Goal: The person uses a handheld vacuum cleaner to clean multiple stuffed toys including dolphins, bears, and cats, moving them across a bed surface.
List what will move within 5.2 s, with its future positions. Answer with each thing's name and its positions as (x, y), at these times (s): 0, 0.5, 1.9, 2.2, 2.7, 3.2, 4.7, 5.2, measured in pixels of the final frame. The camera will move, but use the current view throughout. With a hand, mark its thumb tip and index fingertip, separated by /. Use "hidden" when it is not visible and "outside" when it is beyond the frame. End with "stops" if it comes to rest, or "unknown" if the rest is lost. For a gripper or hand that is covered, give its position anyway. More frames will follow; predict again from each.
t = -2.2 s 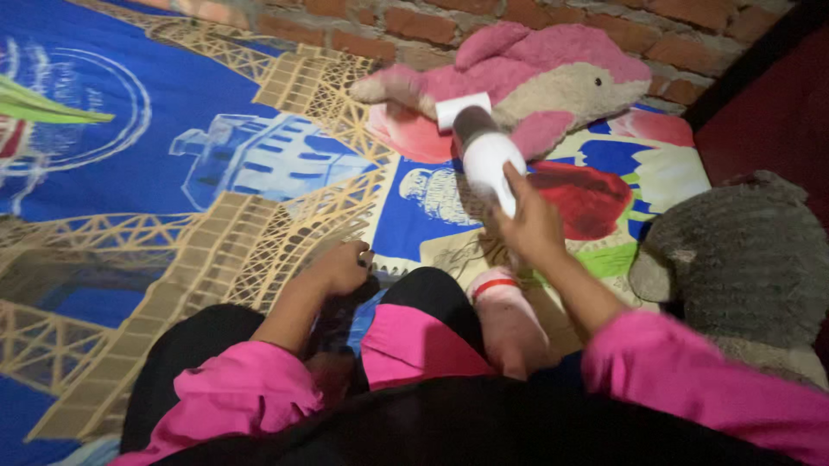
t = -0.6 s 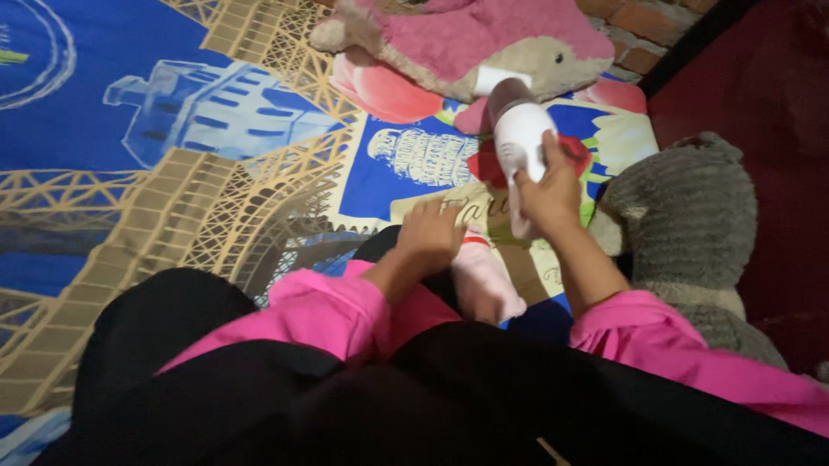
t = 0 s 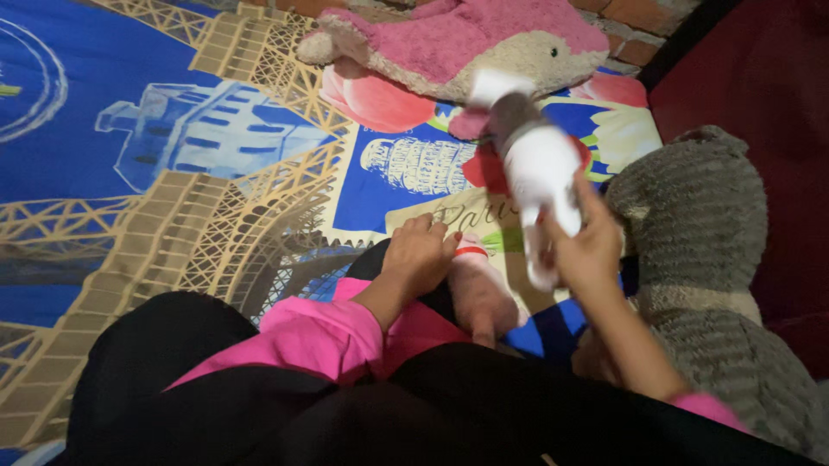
white handheld vacuum cleaner: (534, 155) (525, 164) (483, 222) (481, 226) (475, 221) (525, 203) (429, 210) (390, 223)
grey and cream plush animal: (693, 278) (693, 278) (677, 273) (661, 186) (642, 137) (671, 142) (386, 119) (381, 126)
left hand: (458, 237)/(443, 227) (458, 236)/(444, 237) (518, 233)/(438, 192) (521, 250)/(441, 201) (512, 239)/(434, 191) (558, 227)/(482, 154) (308, 189)/(246, 149) (293, 212)/(271, 206)
right hand: (545, 212)/(582, 172) (520, 214)/(560, 175) (683, 278)/(749, 221) (678, 190)/(742, 130) (638, 149)/(666, 127) (524, 281)/(540, 278) (463, 275)/(486, 204) (439, 290)/(453, 214)

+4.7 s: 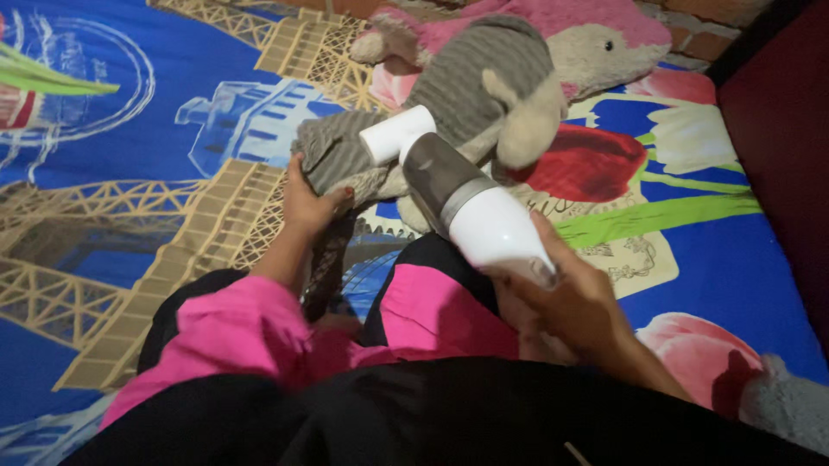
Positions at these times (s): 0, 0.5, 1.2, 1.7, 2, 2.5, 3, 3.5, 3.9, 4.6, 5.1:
white handheld vacuum cleaner: (477, 214) (438, 226) (421, 242) (399, 195) (398, 244) (454, 177) (429, 198) (415, 182) (433, 233) (454, 235) (428, 213)
grey and cream plush animal: (434, 123) (425, 129) (350, 149) (322, 177) (340, 155) (336, 178) (330, 185) (325, 177) (320, 160) (319, 162) (320, 180)
left hand: (353, 191)/(296, 151) (336, 213)/(315, 207) (268, 248)/(245, 238) (280, 243)/(219, 222) (289, 248)/(210, 214) (284, 245)/(214, 211) (284, 246)/(215, 214) (284, 248)/(211, 212) (290, 259)/(206, 216) stops
right hand: (511, 280)/(536, 208) (487, 294)/(502, 218) (476, 300)/(485, 222) (426, 241)/(452, 182) (442, 306)/(462, 229) (480, 229)/(512, 169) (465, 252)/(487, 186) (453, 232)/(467, 179) (485, 292)/(493, 218) (509, 294)/(506, 232) (461, 270)/(472, 213)

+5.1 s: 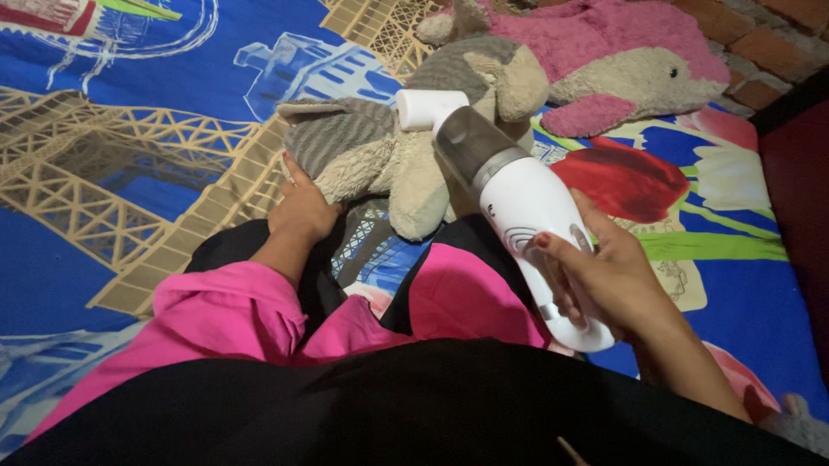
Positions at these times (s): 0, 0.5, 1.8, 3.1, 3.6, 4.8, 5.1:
white handheld vacuum cleaner: (514, 185) (462, 216) (538, 226) (439, 204) (484, 178) (465, 159) (452, 196)
grey and cream plush animal: (405, 133) (416, 125) (426, 113) (312, 117) (305, 127) (297, 115) (295, 110)
left hand: (343, 207)/(277, 151) (344, 207)/(278, 154) (381, 179)/(356, 132) (274, 69)/(186, 39) (330, 157)/(259, 84) (282, 131)/(243, 97) (279, 126)/(237, 92)
right hand: (541, 245)/(554, 195) (506, 290)/(526, 212) (584, 293)/(604, 235) (477, 277)/(502, 214) (502, 234)/(533, 184) (472, 213)/(515, 156) (473, 261)/(506, 195)

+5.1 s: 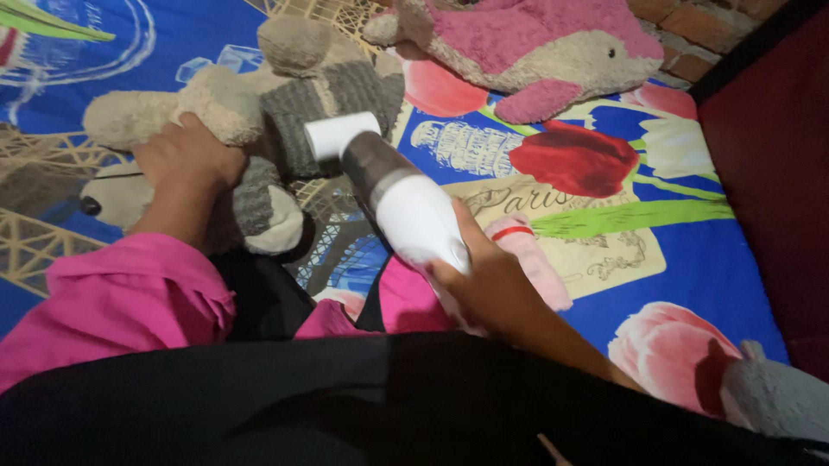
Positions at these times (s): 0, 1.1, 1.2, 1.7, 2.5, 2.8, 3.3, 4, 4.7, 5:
white handheld vacuum cleaner: (407, 205) (401, 162) (396, 125) (377, 205) (405, 199) (390, 176) (344, 160) (509, 180) (534, 136) (464, 176)
grey and cream plush animal: (249, 136) (235, 115) (236, 117) (236, 119) (232, 119) (237, 122) (239, 122) (277, 64) (334, 146) (340, 154)
left hand: (233, 154)/(186, 125) (224, 143)/(179, 116) (225, 145)/(179, 117) (221, 145)/(181, 121) (221, 146)/(179, 121) (223, 146)/(179, 114) (225, 145)/(177, 106) (248, 64)/(237, 39) (247, 122)/(232, 115) (371, 198)/(305, 134)
right hand: (435, 266)/(461, 197) (435, 231)/(461, 170) (427, 195)/(455, 134) (411, 266)/(427, 202) (434, 261)/(455, 202) (429, 245)/(447, 187) (378, 231)/(395, 162) (534, 233)/(555, 202) (553, 207)/(587, 162) (513, 246)/(524, 173)

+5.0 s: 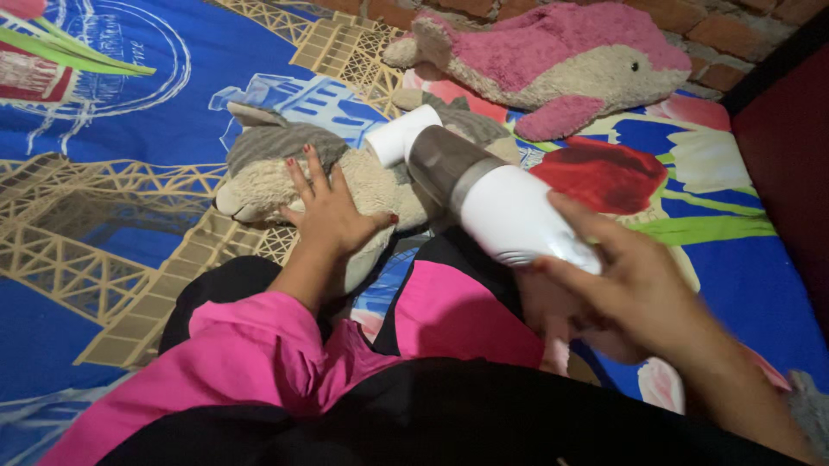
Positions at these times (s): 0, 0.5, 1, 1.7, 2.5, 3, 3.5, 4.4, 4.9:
white handheld vacuum cleaner: (495, 198) (498, 198) (519, 163) (484, 189) (488, 221) (509, 200) (536, 198) (514, 177) (441, 209)
grey and cream plush animal: (367, 179) (366, 173) (369, 173) (363, 178) (365, 192) (366, 180) (365, 181) (356, 181) (348, 195)
left hand: (397, 220)/(333, 161) (394, 222)/(332, 164) (394, 217)/(336, 166) (392, 214)/(335, 169) (389, 218)/(336, 174) (390, 220)/(329, 176) (385, 220)/(331, 176) (382, 231)/(366, 185) (347, 201)/(272, 180)
right hand: (546, 266)/(553, 194) (541, 267)/(556, 198) (545, 219)/(566, 162) (541, 244)/(545, 171) (532, 287)/(540, 194) (544, 277)/(554, 185) (575, 275)/(594, 193) (544, 240)/(570, 149) (486, 277)/(496, 191)

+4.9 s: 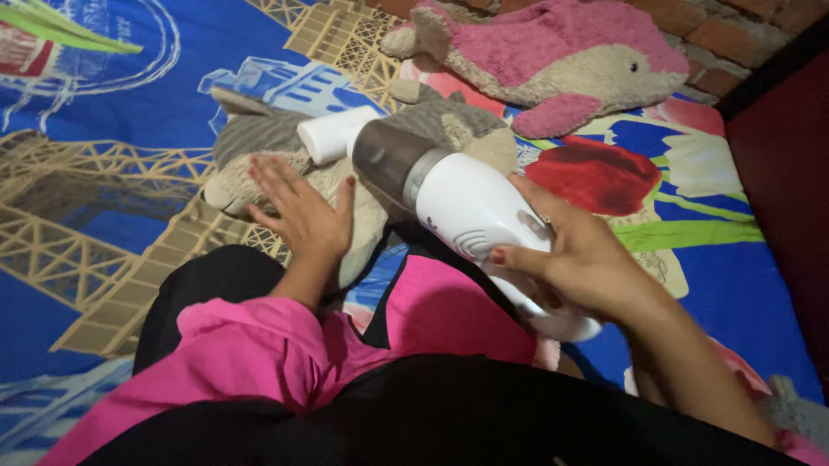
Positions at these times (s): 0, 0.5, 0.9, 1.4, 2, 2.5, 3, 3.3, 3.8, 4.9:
white handheld vacuum cleaner: (451, 192) (365, 169) (496, 188) (547, 211) (731, 191) (793, 205) (583, 266) (566, 207) (504, 234) (296, 92)
grey and cream plush animal: (352, 175) (343, 194) (350, 182) (358, 168) (459, 82) (622, 109) (641, 135) stops
left hand: (352, 181)/(276, 155) (347, 202)/(272, 166) (345, 185)/(267, 166) (381, 207)/(310, 163) (476, 78)/(459, 58) (565, 138)/(592, 92) (503, 223)/(484, 204) (443, 199)/(424, 183) (334, 177)/(327, 147) (263, 192)/(243, 163)
right hand: (493, 261)/(507, 176) (415, 238)/(422, 147) (546, 256)/(560, 171) (587, 296)/(616, 211) (718, 284)/(811, 219) (750, 279)/outside (639, 332)/(674, 278) (583, 270)/(613, 217) (550, 287)/(547, 223) (333, 138)/(335, 77)

